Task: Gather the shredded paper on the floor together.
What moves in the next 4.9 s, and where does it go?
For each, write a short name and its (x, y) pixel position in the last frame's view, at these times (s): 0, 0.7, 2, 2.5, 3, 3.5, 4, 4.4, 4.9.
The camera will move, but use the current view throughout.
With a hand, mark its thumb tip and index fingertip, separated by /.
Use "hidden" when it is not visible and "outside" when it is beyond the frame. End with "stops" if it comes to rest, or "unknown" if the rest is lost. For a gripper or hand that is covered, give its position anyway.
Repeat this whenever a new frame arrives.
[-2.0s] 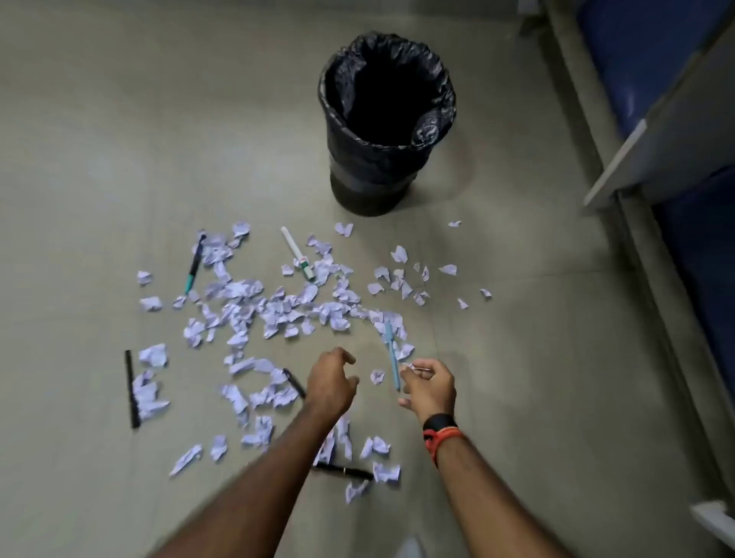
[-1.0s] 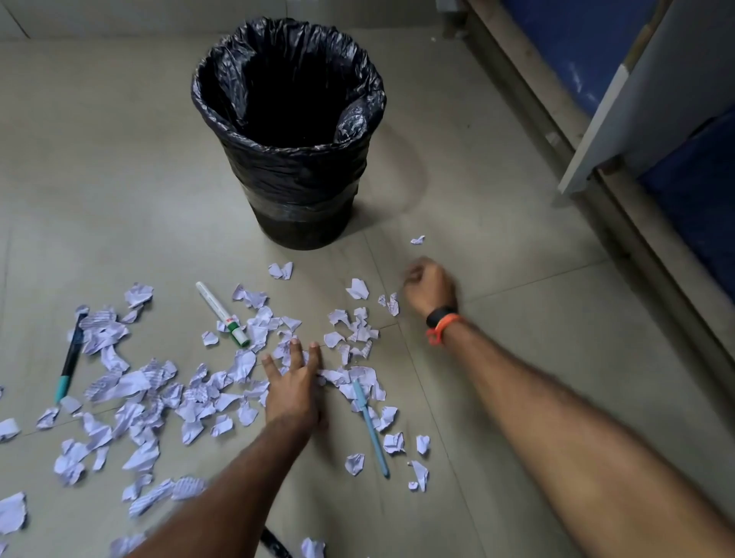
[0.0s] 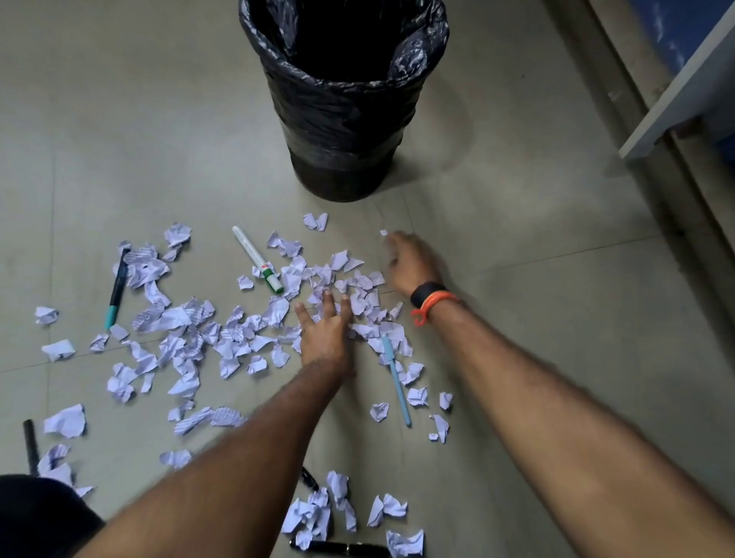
shredded white paper: (270, 322) (270, 327) (269, 333) (261, 341) (267, 335) (263, 342) (270, 339) (262, 342) (243, 345)
light blue pen: (396, 381) (393, 365) (441, 346) stops
glossy black pen with silver trim: (308, 477) (308, 477) (308, 477) (308, 477) (285, 452) (279, 462) (286, 473) stops
left hand: (341, 361)/(345, 291) (346, 371)/(342, 307) (352, 422)/(330, 368) (346, 509)/(330, 467) (338, 534)/(310, 499) (355, 470)/(350, 454) (293, 489)/(288, 485) (211, 553)/outside (190, 512)/(165, 540)
right hand: (400, 262)/(389, 242) (392, 395)/(406, 386) (415, 418)/(421, 398) (399, 498)/(424, 485) outside (402, 510)/(404, 493) (341, 507)/(356, 484) (339, 427)/(351, 415) (327, 393)/(317, 383)

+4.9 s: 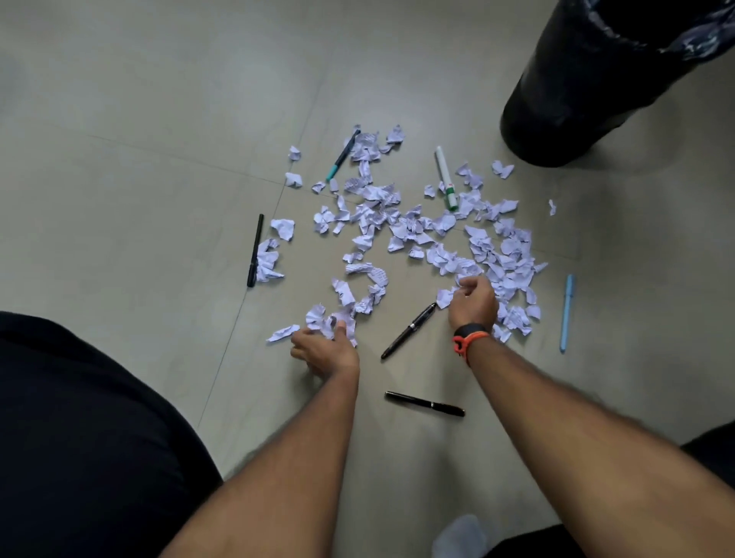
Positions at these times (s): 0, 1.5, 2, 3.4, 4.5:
shredded white paper: (413, 234) (427, 241) (417, 226) (379, 248) (392, 243)
left hand: (342, 321)/(316, 332) (304, 327)/(220, 317) (303, 327)/(219, 314) (311, 297)/(295, 220) (314, 295)/(293, 218)
right hand: (466, 295)/(460, 285) (265, 268)/(259, 261) (297, 249)/(291, 242) (295, 168)/(287, 154) (349, 177)/(341, 169)

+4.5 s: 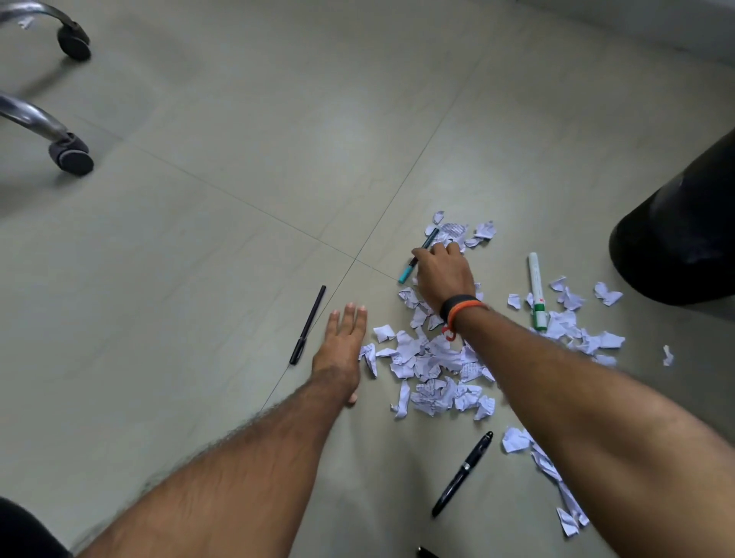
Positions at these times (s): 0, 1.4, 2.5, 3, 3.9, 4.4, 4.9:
shredded white paper: (459, 351) (473, 349) (473, 361) (478, 364) (485, 362) (487, 369) (489, 371)
white marker with green cap: (536, 291) (536, 291) (536, 291) (533, 256) (511, 263) stops
left hand: (358, 392)/(357, 300) (360, 392)/(359, 300) (369, 404)/(367, 307) (415, 381)/(395, 308) (417, 384)/(392, 308) (409, 386)/(390, 309) (404, 377)/(389, 309)
right hand: (427, 267)/(419, 256) (454, 233)/(463, 225) (570, 278)/(567, 275) (536, 280)/(548, 281) (581, 301)/(580, 272) (622, 347)/(623, 308) (611, 370)/(592, 335)

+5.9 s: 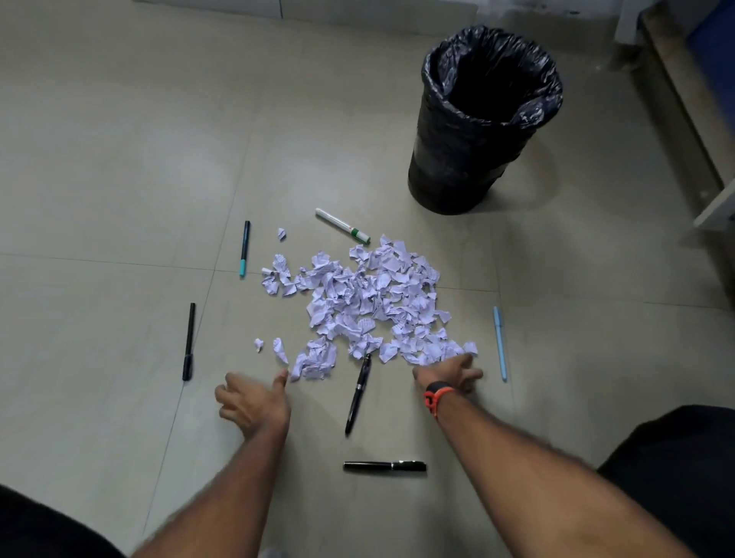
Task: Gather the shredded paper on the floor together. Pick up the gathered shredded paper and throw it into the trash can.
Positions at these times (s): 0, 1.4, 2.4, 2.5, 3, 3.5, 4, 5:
shredded white paper: (365, 301) (366, 297) (364, 283) (370, 277) (433, 162) (510, 47) (384, 275) (384, 275)
left hand: (286, 375)/(239, 382) (347, 346)/(302, 315) (330, 274)/(338, 270) (341, 268)/(344, 263) (373, 182)/(365, 174) unknown
right hand: (415, 372)/(458, 360) (403, 339)/(431, 310) (390, 283)/(398, 267) (398, 270)/(401, 253) (447, 170)/(445, 157) (518, 60)/(528, 47) (520, 110)/(522, 91) (433, 203)/(433, 196)

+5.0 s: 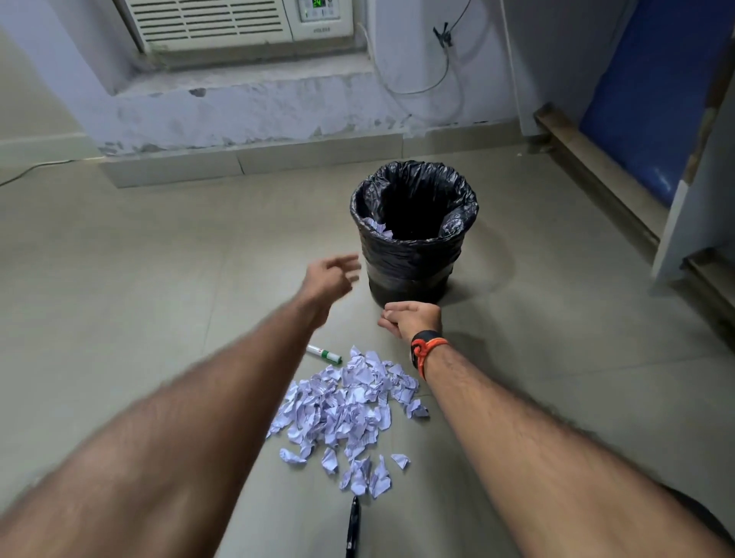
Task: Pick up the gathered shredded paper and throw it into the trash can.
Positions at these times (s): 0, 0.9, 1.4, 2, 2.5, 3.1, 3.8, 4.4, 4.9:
shredded white paper: (345, 412) (342, 415) (341, 401) (356, 279) (410, 206) (338, 410) (329, 408) (333, 423) (338, 413)
left hand: (341, 285)/(360, 262) (317, 445)/(320, 403) (300, 405)/(297, 390) (320, 294)/(320, 289) (396, 189)/(393, 187) (350, 243)/(359, 236) (308, 432)/(292, 421) (334, 463)/(323, 400) (320, 421)/(327, 415)
right hand: (384, 319)/(384, 312) (386, 401)/(372, 388) (378, 389)/(381, 380) (354, 286)/(354, 282) (433, 195)/(423, 197) (431, 219)/(426, 209) (384, 423)/(403, 378) (336, 459)/(340, 398) (354, 426)/(358, 417)

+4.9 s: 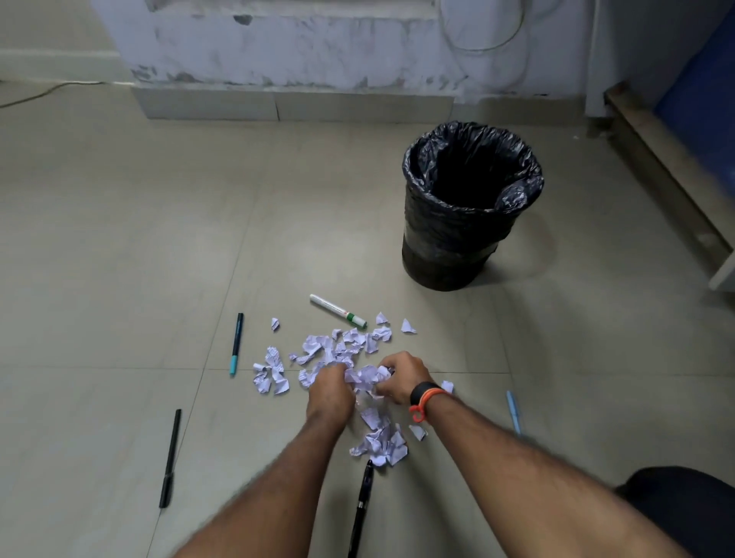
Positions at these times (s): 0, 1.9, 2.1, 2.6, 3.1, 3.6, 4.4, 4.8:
shredded white paper: (365, 377) (352, 357) (352, 357) (340, 358) (337, 362) (340, 366) (336, 365) (331, 368)
left hand: (343, 382)/(350, 378) (431, 202)/(441, 185) (411, 222)/(419, 211) (356, 393)/(348, 387) (334, 442)/(325, 452) (313, 426)/(266, 411) (317, 432)/(249, 413) (307, 429)/(248, 414)
right hand: (377, 393)/(382, 384) (508, 181)/(506, 176) (479, 219)/(484, 212) (437, 394)/(442, 384) (382, 475)/(413, 425) (406, 355)/(403, 335) (405, 329)/(394, 307) (382, 357)/(371, 337)

